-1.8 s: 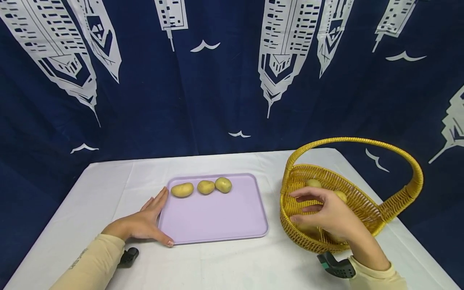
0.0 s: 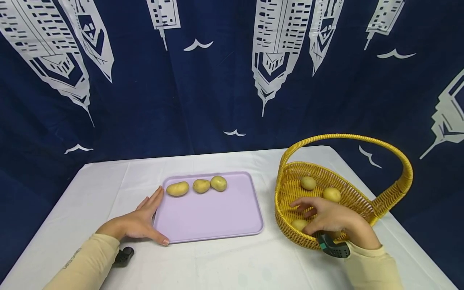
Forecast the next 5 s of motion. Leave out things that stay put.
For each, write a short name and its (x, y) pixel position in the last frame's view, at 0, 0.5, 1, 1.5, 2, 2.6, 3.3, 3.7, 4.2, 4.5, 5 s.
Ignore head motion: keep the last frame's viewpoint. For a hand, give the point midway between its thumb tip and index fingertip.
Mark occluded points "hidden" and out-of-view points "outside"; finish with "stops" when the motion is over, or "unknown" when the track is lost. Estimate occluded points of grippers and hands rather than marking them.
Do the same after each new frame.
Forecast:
oval yellow potato: (302, 226) (299, 225) (298, 225) (298, 224) (297, 224) (299, 217) (297, 209) (294, 209) (289, 210) (284, 210) (271, 207)
right hand: (303, 220) (303, 224) (302, 227) (301, 226) (300, 225) (300, 217) (296, 208) (295, 209) (288, 210) (284, 210) (272, 207)

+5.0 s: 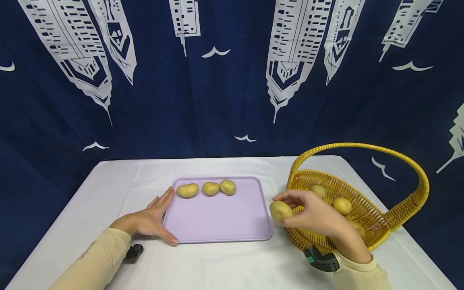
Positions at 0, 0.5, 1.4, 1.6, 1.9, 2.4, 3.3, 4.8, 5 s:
oval yellow potato: (281, 212) (268, 207) (256, 198) (253, 196) (252, 194) (248, 192) (245, 189) stops
right hand: (282, 212) (269, 207) (256, 198) (255, 195) (253, 193) (248, 191) stops

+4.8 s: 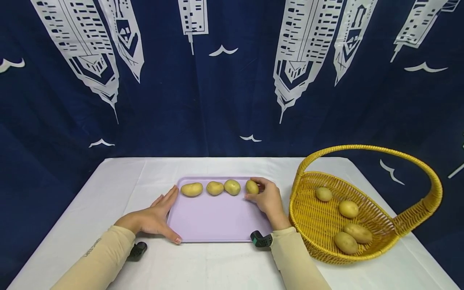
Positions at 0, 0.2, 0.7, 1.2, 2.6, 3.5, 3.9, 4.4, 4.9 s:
right hand: (253, 187) (252, 188) (251, 189) (253, 189) (253, 179) (252, 175) (261, 180) (296, 194) (326, 199)

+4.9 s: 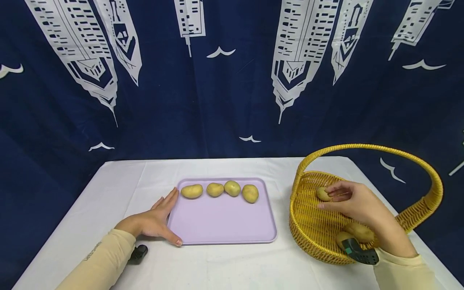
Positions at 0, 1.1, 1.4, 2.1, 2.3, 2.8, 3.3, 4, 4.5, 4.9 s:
round yellow potato: (350, 209) (350, 209) (348, 208) (343, 208) (343, 207) (341, 206) (339, 206) (340, 200) (337, 197) (329, 200)
right hand: (327, 198) (349, 199) (348, 202) (350, 206) (349, 207) (345, 208) (341, 207) (341, 200) (337, 196) (331, 198)

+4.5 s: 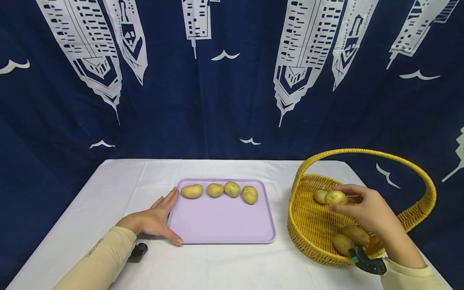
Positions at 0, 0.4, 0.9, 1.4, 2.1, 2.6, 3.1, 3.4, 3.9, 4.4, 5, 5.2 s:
round yellow potato: (336, 199) (329, 202) (303, 207) (264, 215) (233, 212) (221, 211) (213, 208) (208, 208) (199, 209) (196, 211) stops
right hand: (335, 199) (329, 200) (304, 207) (267, 216) (235, 213) (223, 213) (215, 210) (210, 208) (201, 209) (198, 211) stops

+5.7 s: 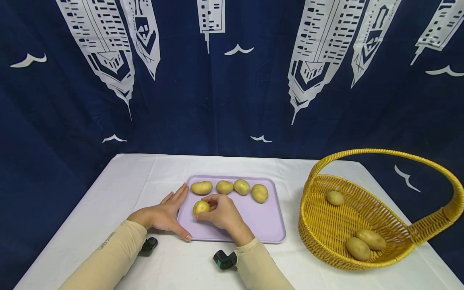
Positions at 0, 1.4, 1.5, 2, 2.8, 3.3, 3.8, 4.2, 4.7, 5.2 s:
right hand: (204, 209) (203, 208) (203, 207) (203, 207) (204, 208) (205, 207) (207, 203) (208, 201) stops

